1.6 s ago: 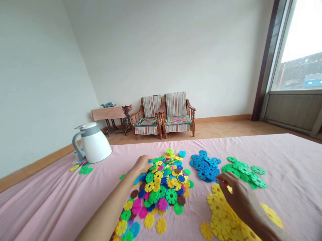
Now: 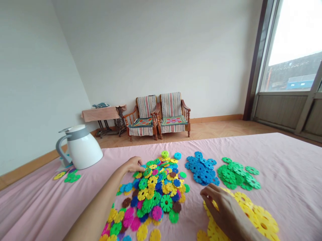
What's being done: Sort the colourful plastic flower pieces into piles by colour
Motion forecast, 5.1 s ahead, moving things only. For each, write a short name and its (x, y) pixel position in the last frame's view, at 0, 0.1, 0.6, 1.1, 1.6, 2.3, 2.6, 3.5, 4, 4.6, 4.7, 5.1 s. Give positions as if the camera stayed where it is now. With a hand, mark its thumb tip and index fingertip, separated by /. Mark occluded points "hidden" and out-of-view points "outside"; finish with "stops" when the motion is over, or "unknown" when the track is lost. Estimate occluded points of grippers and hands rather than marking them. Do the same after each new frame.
left hand: (144, 171)/(142, 167) (144, 169)/(141, 165) (175, 157)/(174, 151) (177, 155)/(179, 154) (179, 166)/(180, 156) (178, 158)/(177, 151) (178, 159)/(177, 152) (177, 159)/(181, 156) (162, 158)/(167, 153) (147, 175)/(150, 176) (145, 175)/(150, 176) (178, 218)/(179, 213)
right hand: (204, 195)/(203, 203) (204, 195)/(203, 204) (203, 194)/(203, 204) (203, 193)/(202, 204) (203, 195)/(203, 207) (202, 196)/(203, 207) (202, 196)/(203, 207) (201, 197)/(202, 207) (202, 199)/(201, 210) (201, 199)/(200, 208) (199, 200)/(196, 206) (176, 216)/(175, 219)

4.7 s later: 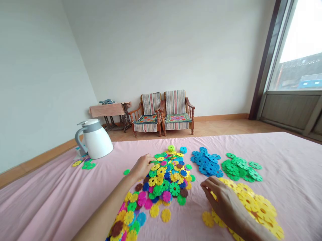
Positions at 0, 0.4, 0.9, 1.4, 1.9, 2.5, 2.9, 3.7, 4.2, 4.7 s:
green flower piece: hidden hidden hidden hidden hidden hidden hidden (162, 190) (178, 201) (239, 165)
left hand: (155, 165)/(158, 165) (186, 199)/(187, 194) (134, 227)/(140, 189) (132, 211)/(138, 190) (165, 206)/(169, 185) (144, 229)/(152, 204) (142, 194)/(148, 188) (165, 185)/(165, 177) (182, 197)/(177, 188) (141, 171)/(142, 168)
right hand: (204, 186)/(201, 192) (185, 197)/(183, 200) (242, 167)/(242, 164) (235, 174)/(233, 171) (233, 175)/(230, 174) unknown

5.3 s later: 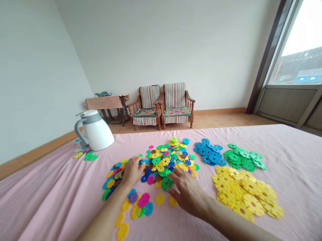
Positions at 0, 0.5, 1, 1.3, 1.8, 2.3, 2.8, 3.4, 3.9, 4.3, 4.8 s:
green flower piece: (167, 183) (174, 180) hidden hidden hidden hidden hidden hidden hidden hidden hidden
green flower piece: hidden hidden hidden (168, 178) (164, 173) (165, 176) (165, 179) (237, 155) hidden hidden hidden
green flower piece: hidden hidden hidden hidden hidden hidden hidden (166, 181) (166, 181) (165, 179) (239, 152)
left hand: (143, 163)/(145, 160) (144, 163)/(145, 160) (143, 162)/(145, 160) (143, 163)/(145, 160) (142, 163)/(145, 161) (143, 163)/(145, 161) (129, 160)/(130, 159) (142, 164)/(146, 163) (143, 171)/(147, 175) (140, 171)/(144, 177) (142, 168)/(147, 171)
right hand: (171, 190)/(169, 185) (180, 179)/(179, 180) (249, 152)/(247, 152) (206, 164)/(203, 166) (161, 177)/(163, 172) (169, 179)/(170, 183) (166, 183)/(163, 181) (239, 151)/(237, 152) (178, 178)/(174, 178) (169, 180)/(166, 178) (242, 151)/(238, 150)

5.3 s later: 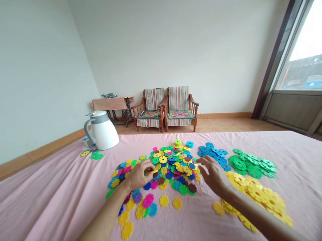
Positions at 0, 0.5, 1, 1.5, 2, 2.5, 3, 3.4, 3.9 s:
green flower piece: hidden hidden hidden (161, 174) (168, 179) (185, 175) (243, 158) hidden hidden
yellow flower piece: hidden hidden hidden hidden hidden hidden hidden (157, 167) (182, 185)
left hand: (152, 172)/(155, 172) (147, 166)/(151, 161) (148, 166)/(151, 162) (148, 166)/(152, 163) (148, 165)/(151, 161) (149, 164)/(150, 161) (148, 165)/(150, 162) (154, 165)/(155, 166) (174, 183)/(174, 184)
right hand: (201, 166)/(195, 164) (161, 186)/(162, 179) (163, 186)/(163, 180) (164, 180)/(162, 180) (172, 177)/(169, 176) (192, 173)/(189, 176) (242, 155)/(241, 154) (208, 165)/(204, 165) (189, 185)/(189, 191)

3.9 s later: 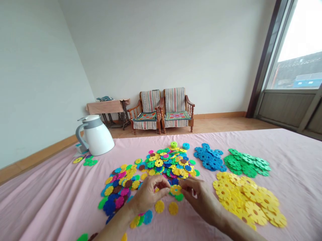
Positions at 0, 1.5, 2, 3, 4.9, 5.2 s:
yellow flower piece: (176, 190) (254, 160) stops
blue flower piece: hidden (180, 189) (206, 161) hidden hidden hidden
left hand: (169, 188)/(169, 189) (169, 191)/(167, 193) (151, 175)/(153, 176) stops
right hand: (185, 189)/(185, 196) (186, 190)/(189, 198) (207, 163)/(204, 165) (179, 190)/(169, 176) (209, 173)/(205, 177) (167, 207)/(161, 204)

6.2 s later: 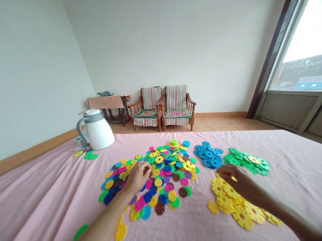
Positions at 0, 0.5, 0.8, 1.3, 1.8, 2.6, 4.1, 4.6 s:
blue flower piece: hidden hidden hidden hidden hidden hidden (175, 159) (203, 153)
left hand: (149, 169)/(150, 172) (149, 169)/(150, 172) (149, 170)/(150, 172) (149, 169)/(150, 171) (150, 167)/(151, 169) (167, 158)/(169, 160) (174, 158)/(172, 157) (200, 151)/(200, 150)

